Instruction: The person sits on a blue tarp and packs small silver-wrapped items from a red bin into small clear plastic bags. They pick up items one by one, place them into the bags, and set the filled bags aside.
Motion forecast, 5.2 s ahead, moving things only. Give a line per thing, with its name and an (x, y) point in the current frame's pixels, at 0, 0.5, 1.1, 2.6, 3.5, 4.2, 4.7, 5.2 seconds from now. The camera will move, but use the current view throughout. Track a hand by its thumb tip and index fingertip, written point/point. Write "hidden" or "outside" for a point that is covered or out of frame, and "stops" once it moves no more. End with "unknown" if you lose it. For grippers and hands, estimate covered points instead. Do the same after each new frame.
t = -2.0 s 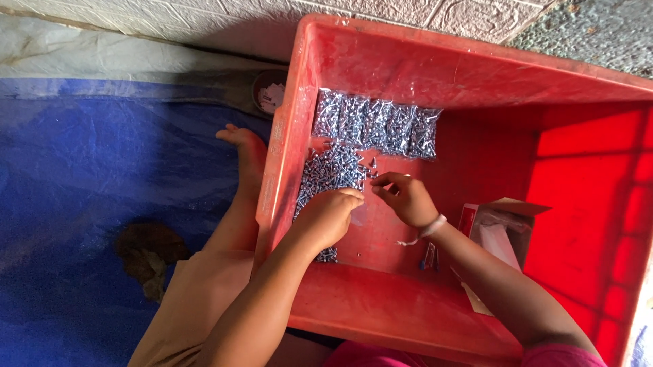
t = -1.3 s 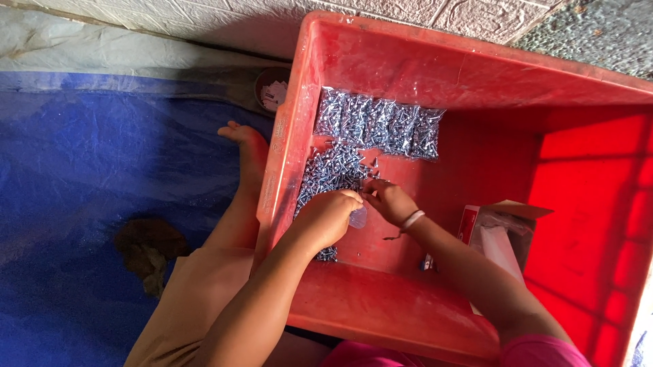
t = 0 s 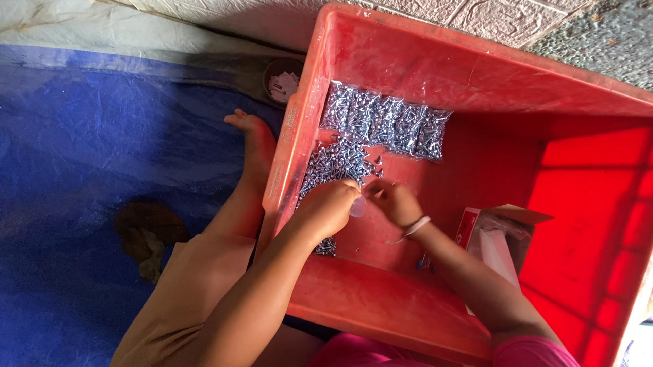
right hand: (367, 200)/(364, 190) (366, 211)/(364, 203) (374, 201)/(372, 194) (358, 219)/(358, 222) (360, 209)/(362, 208) (394, 189)/(385, 190) (357, 213)/(360, 218) (384, 199)/(384, 191)

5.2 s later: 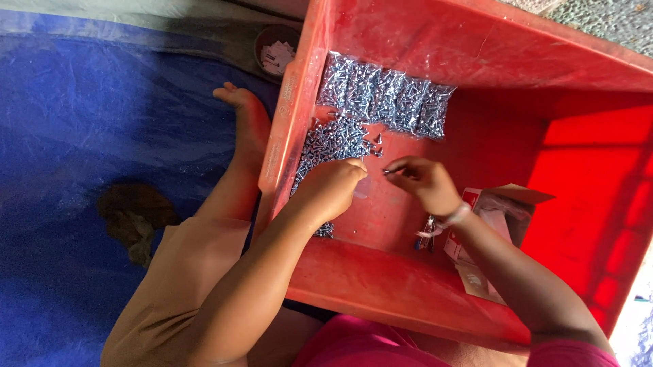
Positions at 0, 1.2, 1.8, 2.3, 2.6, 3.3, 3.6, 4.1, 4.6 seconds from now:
small silver screw: hidden hidden (365, 205) (372, 184) (370, 186) hidden hidden hidden hidden
left hand: (346, 179)/(357, 184) (353, 179)/(367, 182) (354, 179)/(366, 185) (352, 185)/(367, 187) (353, 184)/(365, 188) (353, 180)/(369, 182) (355, 180)/(369, 181) (354, 182)/(368, 183) (361, 186)/(372, 190)
right hand: (385, 178)/(385, 169) (348, 203)/(356, 196) (369, 206)/(370, 205) (377, 184)/(380, 188) (377, 187)/(376, 191) (354, 220)/(356, 216) (354, 199)/(357, 204) (375, 225)/(366, 216) (370, 190)/(364, 191)

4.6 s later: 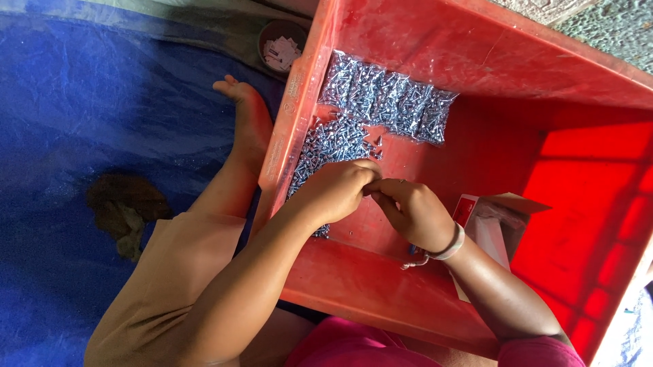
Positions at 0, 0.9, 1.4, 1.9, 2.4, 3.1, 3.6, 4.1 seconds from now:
left hand: (361, 189)/(372, 193) (354, 179)/(369, 181) (357, 185)/(375, 182) (356, 183)/(374, 180) (359, 181)/(372, 181) (357, 181)/(372, 183) (357, 183)/(371, 185) (360, 189)/(381, 187)
right hand: (370, 193)/(364, 194) (345, 224)/(350, 221) (384, 206)/(385, 199) (375, 214)/(369, 213) (348, 209)/(349, 205) (351, 212)/(357, 216) (369, 223)/(369, 224) (373, 207)/(370, 199)

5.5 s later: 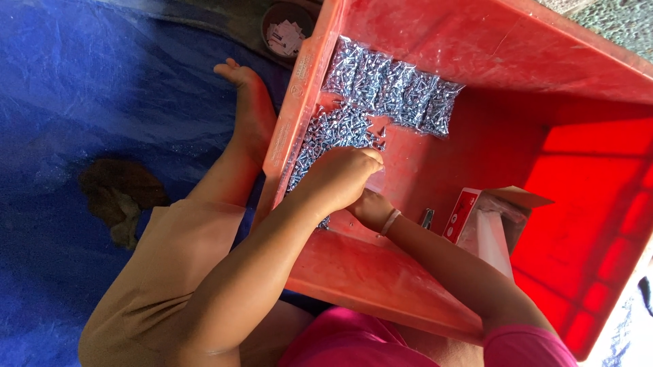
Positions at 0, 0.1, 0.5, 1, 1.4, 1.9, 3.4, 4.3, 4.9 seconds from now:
small clear plastic bag: (373, 180) (373, 181) (374, 182) (377, 180) (380, 180) (392, 178) (378, 175) (375, 181) (372, 180)
left hand: (362, 168)/(369, 179) (363, 169)/(367, 178) (358, 175)/(367, 183) (360, 180)/(367, 187) (362, 169)/(384, 172) (373, 168)/(399, 169) (365, 172)/(379, 172) (359, 175)/(375, 179) (353, 171)/(366, 179)
right hand: (347, 203)/(348, 203) (344, 208)/(346, 207) (380, 190)/(385, 184) (374, 188)/(371, 181) (362, 206)/(363, 202) (365, 197)/(366, 199) (378, 188)/(372, 189) (387, 183)/(378, 183) (360, 185)/(361, 183)

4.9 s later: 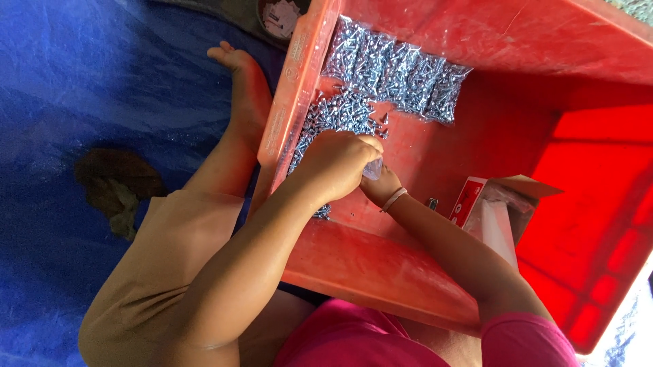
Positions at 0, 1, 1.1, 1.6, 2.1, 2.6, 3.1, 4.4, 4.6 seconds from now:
small silver screw: hidden hidden hidden hidden hidden hidden hidden (405, 151) (373, 168)
left hand: (352, 158)/(367, 167) (359, 167)/(370, 173) (358, 174)/(368, 175) (356, 167)/(364, 171) (354, 168)/(361, 174) (350, 167)/(361, 172) (352, 164)/(361, 171) (353, 158)/(366, 164) (358, 158)/(369, 161)
right hand: (361, 173)/(363, 171) (373, 182)/(372, 180) (375, 184)/(372, 177) (377, 196)/(371, 194) (352, 189)/(352, 190) (375, 187)/(376, 181) (363, 197)/(379, 200) (392, 155)/(403, 151) (373, 170)/(374, 168)

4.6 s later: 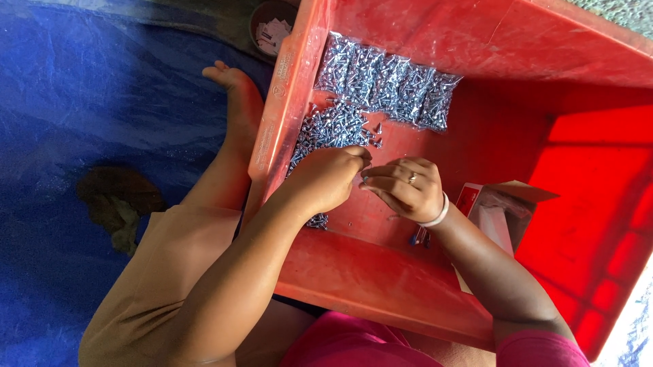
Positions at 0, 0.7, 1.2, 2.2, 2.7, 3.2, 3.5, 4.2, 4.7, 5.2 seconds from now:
small silver screw: hidden hidden hidden hidden hidden (385, 152) (369, 151) hidden hidden hidden
right hand: (362, 183)/(364, 181) (365, 157)/(363, 147) (362, 162)/(362, 153) (363, 163)/(365, 160) (368, 163)/(366, 161) (383, 158)/(382, 147) (374, 161)/(372, 152) (373, 152)/(369, 144) (364, 176)/(360, 165) (369, 163)/(366, 157)

